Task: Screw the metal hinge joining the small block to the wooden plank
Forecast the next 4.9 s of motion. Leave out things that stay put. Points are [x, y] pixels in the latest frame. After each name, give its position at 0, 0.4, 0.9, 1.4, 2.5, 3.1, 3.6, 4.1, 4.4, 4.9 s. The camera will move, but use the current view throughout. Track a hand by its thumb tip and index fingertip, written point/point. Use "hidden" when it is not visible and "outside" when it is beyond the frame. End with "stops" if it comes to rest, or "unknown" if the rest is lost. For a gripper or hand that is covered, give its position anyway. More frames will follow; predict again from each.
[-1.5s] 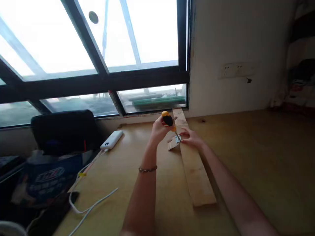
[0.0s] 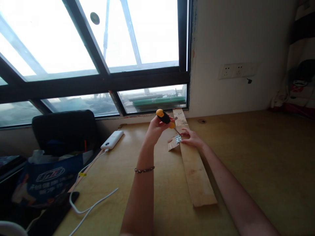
yellow and black screwdriver: [169, 122] [169, 123] [170, 123] [170, 123] [153, 121] [163, 122] [163, 123] [166, 124] [166, 124] [164, 125]
left hand: [172, 124]/[169, 117] [173, 124]/[170, 119] [175, 124]/[171, 119] [176, 125]/[169, 119] [159, 120]/[153, 117] [168, 123]/[163, 120] [168, 124]/[163, 121] [171, 126]/[163, 119] [171, 127]/[166, 119] [167, 127]/[166, 123]
right hand: [182, 142]/[181, 129] [182, 142]/[181, 129] [182, 142]/[181, 129] [182, 142]/[181, 129] [177, 147]/[175, 132] stops

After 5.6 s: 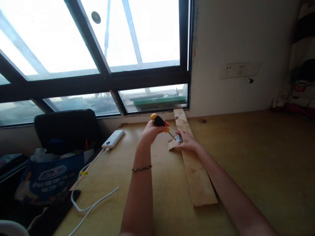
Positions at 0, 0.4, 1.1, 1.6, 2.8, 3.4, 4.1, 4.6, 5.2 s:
yellow and black screwdriver: [163, 126] [165, 126] [168, 126] [168, 127] [209, 228] [237, 174] [235, 170] stops
small hinged wooden block: [173, 144] [173, 144] [173, 144] [173, 144] [173, 144] [173, 144] [173, 144] [171, 142] [171, 138]
left hand: [167, 128]/[167, 123] [167, 128]/[168, 124] [171, 129]/[171, 125] [174, 130]/[172, 125] [214, 235]/[211, 210] outside [176, 158]/[175, 154] [175, 149]/[172, 144] [178, 151]/[170, 142]

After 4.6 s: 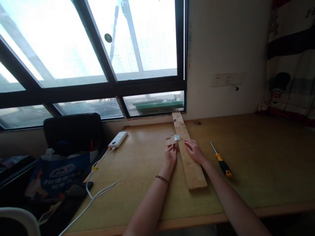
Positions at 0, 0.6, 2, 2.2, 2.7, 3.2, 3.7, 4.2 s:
small hinged wooden block: [170, 140] [170, 137] [182, 134] [182, 135] [182, 135] [182, 134] [182, 134] [180, 132]
left hand: [174, 146]/[171, 142] [176, 148]/[169, 141] [177, 145]/[177, 140] [177, 145]/[177, 140] [177, 145]/[178, 140] [177, 145]/[177, 140] [179, 147]/[181, 141] [182, 146]/[183, 139]
right hand: [187, 147]/[183, 143] [187, 147]/[183, 142] [190, 146]/[191, 136] [189, 147]/[191, 136] [189, 147]/[191, 136] [190, 145]/[194, 135] [191, 144]/[194, 135] [185, 145]/[187, 133]

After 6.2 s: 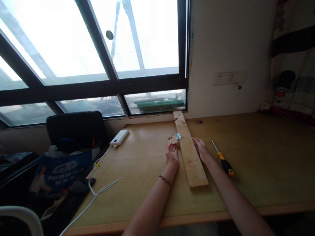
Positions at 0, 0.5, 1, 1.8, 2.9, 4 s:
long wooden plank: [190, 150] [190, 150] [189, 150] [190, 149] [240, 114] [232, 116]
small hinged wooden block: [172, 140] [172, 140] [172, 141] [172, 138] [219, 111] [215, 113]
left hand: [167, 145]/[172, 144] [168, 144]/[173, 144] [185, 148]/[185, 147] [186, 153]/[185, 145] [242, 134]/[230, 127] [213, 138]/[212, 131]
right hand: [195, 139]/[194, 138] [194, 140]/[194, 139] [192, 144]/[191, 146] [193, 143]/[193, 148] [248, 122]/[241, 126] [240, 120]/[235, 124]

